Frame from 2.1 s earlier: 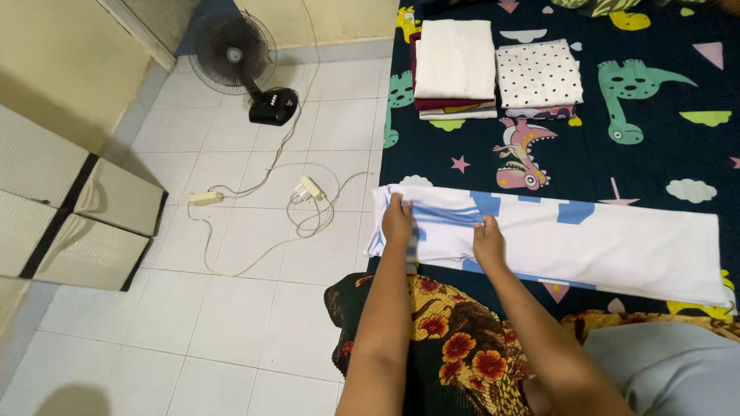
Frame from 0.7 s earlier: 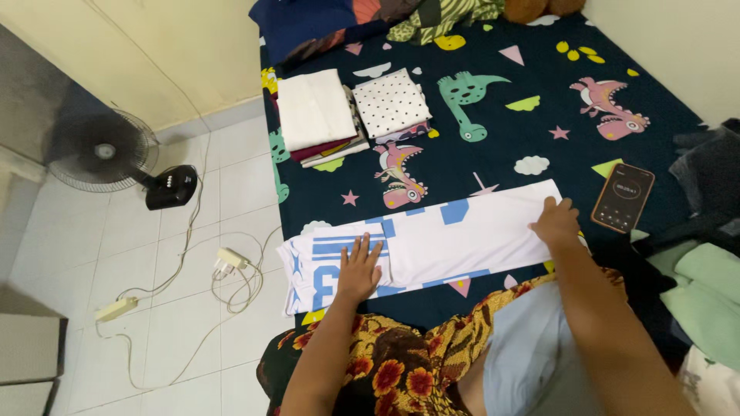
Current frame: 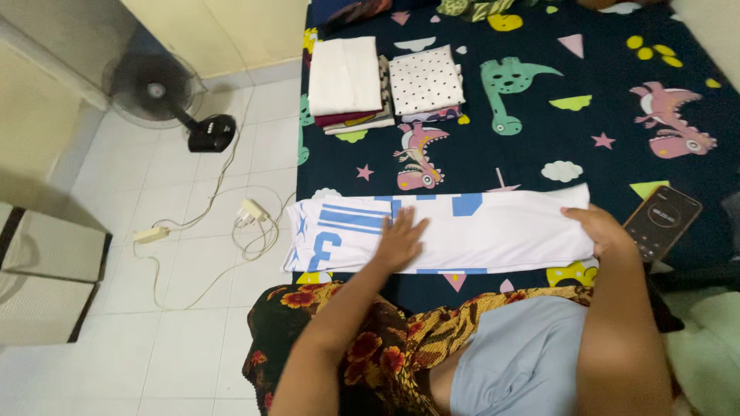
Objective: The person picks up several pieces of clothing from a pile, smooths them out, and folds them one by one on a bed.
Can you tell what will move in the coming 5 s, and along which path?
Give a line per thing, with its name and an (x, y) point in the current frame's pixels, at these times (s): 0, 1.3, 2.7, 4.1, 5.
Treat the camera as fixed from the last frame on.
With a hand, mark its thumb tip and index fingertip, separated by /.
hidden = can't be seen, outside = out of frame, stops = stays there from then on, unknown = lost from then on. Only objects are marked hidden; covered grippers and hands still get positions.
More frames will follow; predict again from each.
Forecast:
white and blue jersey: (439, 233) (387, 237) (469, 237) (487, 237) (469, 244)
left hand: (422, 244)/(426, 218) (413, 243)/(405, 214) (504, 251)/(494, 222) (512, 247)/(489, 216) (496, 253)/(482, 220)
right hand: (563, 211)/(560, 208) (452, 220)/(450, 205) (524, 206)/(519, 196) (515, 205)/(508, 203) (558, 203)/(552, 192)

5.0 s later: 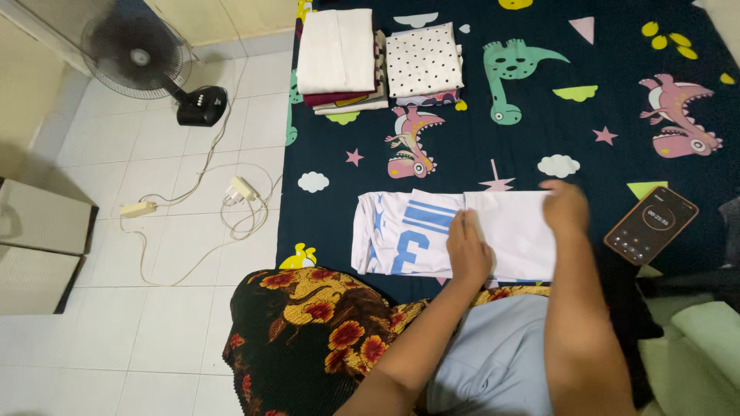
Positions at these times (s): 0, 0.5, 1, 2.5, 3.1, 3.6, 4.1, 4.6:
white and blue jersey: (457, 235) (463, 233) (417, 235) (418, 200) (399, 33) (411, 44) (411, 44) (412, 54)
left hand: (483, 245)/(470, 211) (492, 252)/(480, 217) (481, 278)/(471, 271) (360, 215)/(333, 202) (359, 209)/(340, 191) stops
right hand: (549, 195)/(544, 184) (551, 228)/(573, 222) (443, 210)/(441, 202) (432, 185)/(426, 179) (404, 42)/(400, 33) (418, 64)/(417, 62) (433, 69)/(445, 70) (417, 108)/(428, 101)

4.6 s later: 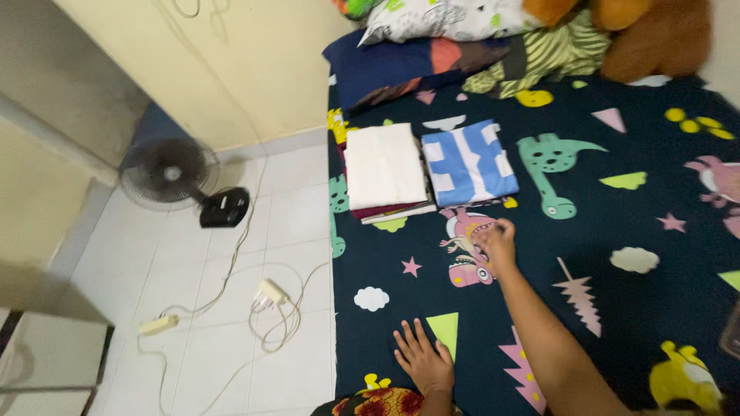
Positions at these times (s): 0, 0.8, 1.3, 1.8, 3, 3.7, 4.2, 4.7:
gray patterned striped shirt: hidden outside outside outside (485, 373) (538, 401) outside outside
left hand: (437, 344)/(414, 320) (442, 360)/(425, 336) (480, 402)/(478, 380) outside (403, 374)/(416, 356) outside/(510, 415) outside outside
right hand: (486, 224)/(496, 215) outside unknown

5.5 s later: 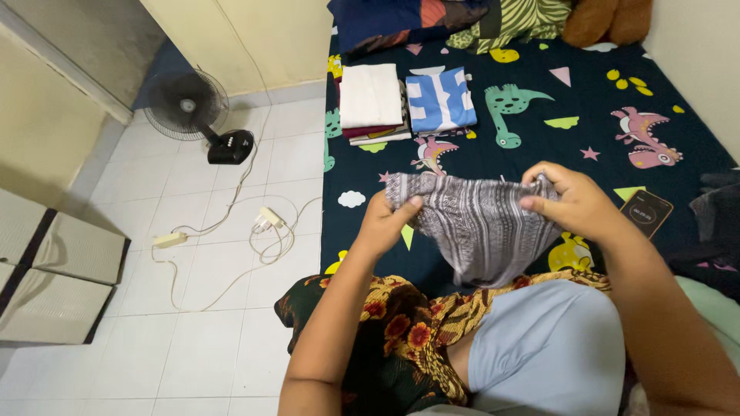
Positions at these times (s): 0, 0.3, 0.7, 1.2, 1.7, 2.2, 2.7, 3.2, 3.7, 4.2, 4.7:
gray patterned striped shirt: (480, 225) (473, 215) (436, 217) (511, 198) (494, 107) (411, 182) (408, 206) (431, 202) (506, 59) (474, 193) (456, 221)
left hand: (420, 201)/(426, 192) (394, 174)/(394, 171) (365, 155)/(367, 143) (410, 200)/(410, 194) (370, 225)/(388, 219) (380, 236)/(395, 237) (337, 247)/(351, 239) (259, 201)/(271, 188) (266, 43)/(291, 20) (330, 251)/(331, 251) (330, 261)/(336, 270)
right hand: (522, 208)/(522, 192) (528, 240)/(520, 224) (519, 267)/(505, 230) (609, 135)/(623, 95) (388, 85)/(379, 65) (411, 234)/(406, 247) (470, 199)/(462, 190) (602, 149)/(591, 145) outside (593, 240)/(594, 238) (600, 246)/(590, 244)

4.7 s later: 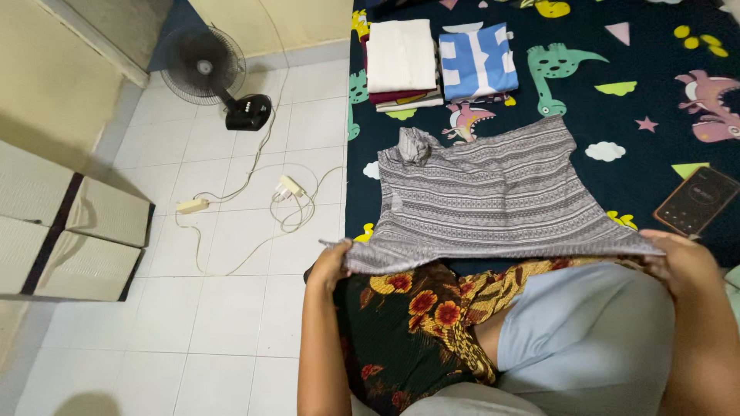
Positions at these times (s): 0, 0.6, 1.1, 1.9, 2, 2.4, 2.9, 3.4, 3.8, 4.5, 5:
gray patterned striped shirt: (486, 202) (484, 189) (483, 191) (485, 198) (484, 197) (491, 196) (480, 193) (474, 197) (485, 186) (484, 222) (483, 225)
left hand: (348, 239)/(354, 248) (400, 230)/(387, 196) (392, 224)/(394, 205) (387, 229)/(369, 210) (393, 221)/(374, 196) (404, 176)/(392, 156) (399, 150)/(372, 132) (367, 127)/(371, 136) (381, 134)/(381, 125) (355, 207)/(365, 208) (366, 209)/(357, 207)
right hand: (649, 236)/(637, 232) (581, 193)/(606, 174) (575, 203)/(590, 197) (588, 212)/(604, 193) (577, 193)/(591, 179) (570, 156)/(588, 155) (582, 136)/(574, 143) (575, 137)/(573, 133) (601, 143)/(600, 139) (599, 222)/(600, 216) (602, 215)/(598, 207)

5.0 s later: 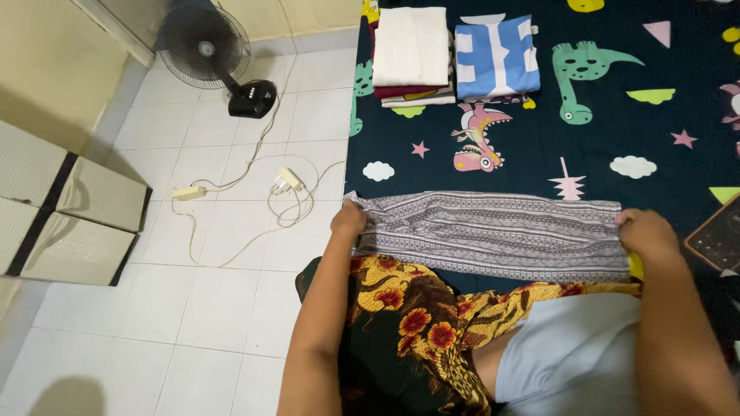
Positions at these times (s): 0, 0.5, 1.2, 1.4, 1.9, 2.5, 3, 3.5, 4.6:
left hand: (363, 211)/(354, 208) (377, 227)/(369, 210) (361, 198)/(355, 191) (396, 228)/(396, 208) (381, 205)/(388, 194) (383, 212)/(392, 205) (373, 248)/(376, 223) (379, 208)/(377, 192) (378, 231)/(389, 216)
right hand: (619, 232)/(616, 223) (585, 224)/(592, 202) (594, 232)/(600, 202) (568, 242)/(574, 228) (602, 210)/(603, 208) (626, 221)/(627, 215) (593, 267)/(610, 248) (602, 217)/(610, 204) (569, 241)/(580, 219)

